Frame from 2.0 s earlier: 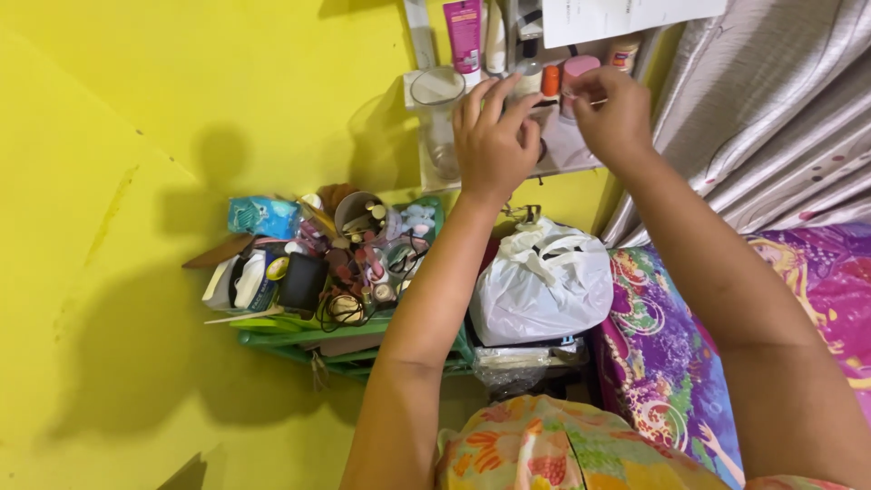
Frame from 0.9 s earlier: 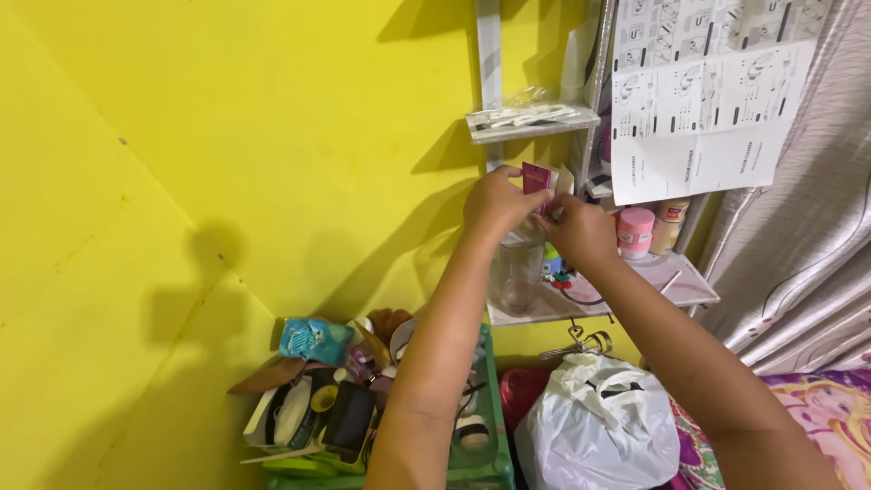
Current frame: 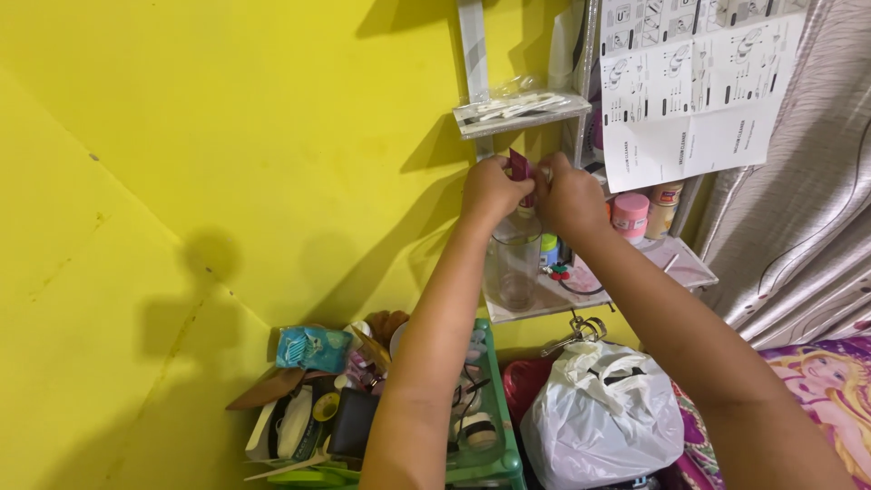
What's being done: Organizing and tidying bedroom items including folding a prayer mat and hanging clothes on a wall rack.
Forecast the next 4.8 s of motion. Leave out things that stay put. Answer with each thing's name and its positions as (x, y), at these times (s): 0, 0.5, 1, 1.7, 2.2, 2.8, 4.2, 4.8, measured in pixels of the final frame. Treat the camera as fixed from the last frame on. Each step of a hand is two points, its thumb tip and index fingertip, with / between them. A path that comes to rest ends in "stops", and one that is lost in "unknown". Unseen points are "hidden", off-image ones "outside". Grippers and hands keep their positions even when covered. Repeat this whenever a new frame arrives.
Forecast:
magenta cosmetic tube: (520, 173) (528, 175) (530, 173) (528, 174) (534, 200) stops
white cosmetic tube: (544, 174) hidden hidden (558, 177) (563, 199) stops
pale beige cosmetic tube: (561, 52) (561, 52) (561, 52) (561, 52) (508, 77) hidden (480, 198) (505, 203)
left hand: (532, 185)/(516, 170) (535, 191)/(516, 169) (535, 188)/(516, 164) (523, 181)/(500, 158) (448, 135)/(436, 123) (430, 71)/(412, 41) (494, 207)/(466, 175) (512, 225)/(496, 196)
right hand: (535, 173)/(546, 167) (543, 167)/(556, 166) (541, 167)/(552, 166) (557, 162)/(567, 156) (503, 90)/(508, 61) (463, 27)/(471, 20) (523, 191)/(508, 166) (571, 189)/(566, 160)

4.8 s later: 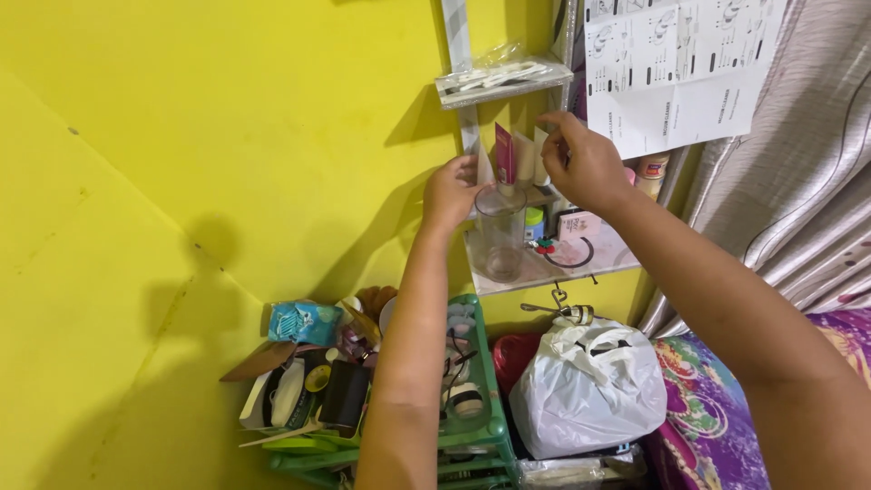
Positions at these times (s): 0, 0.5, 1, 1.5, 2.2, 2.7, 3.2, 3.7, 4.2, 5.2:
pale beige cosmetic tube: (485, 165) (484, 170) (420, 244) stops
fluffy light blue scrunchie: (460, 320) (460, 320) (460, 320) (460, 320) (403, 404) (413, 398) (348, 372) (488, 355) (581, 281) (590, 281)
left hand: (495, 188)/(479, 159) (494, 193)/(476, 155) (447, 213)/(436, 174) (320, 317)/(301, 290) (346, 433)/(332, 412) (352, 439)/(343, 420) (317, 400)/(309, 376) (476, 376)/(465, 338) (573, 304)/(561, 270) (573, 306)/(561, 268)
right hand: (549, 148)/(543, 118) (550, 148)/(545, 129) (541, 156)/(535, 137) (363, 284)/(343, 278) (398, 389)/(392, 370) (413, 410)/(405, 390) (362, 393)/(350, 371) (487, 385)/(482, 337) (598, 298)/(599, 264) (626, 304)/(606, 255)

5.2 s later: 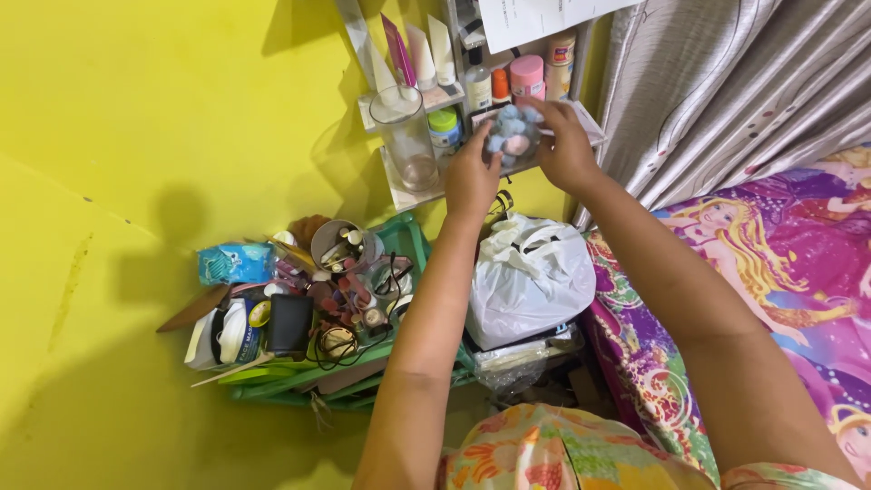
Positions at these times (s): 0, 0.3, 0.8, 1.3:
fluffy light blue scrunchie: (514, 133) (507, 123) (487, 126) (487, 126)
left hand: (501, 154)/(488, 121) (499, 147)/(481, 108) (543, 182)/(539, 138) (799, 223)/(838, 171)
right hand: (543, 147)/(523, 102) (562, 138)/(551, 85) (705, 192)/(702, 144) outside

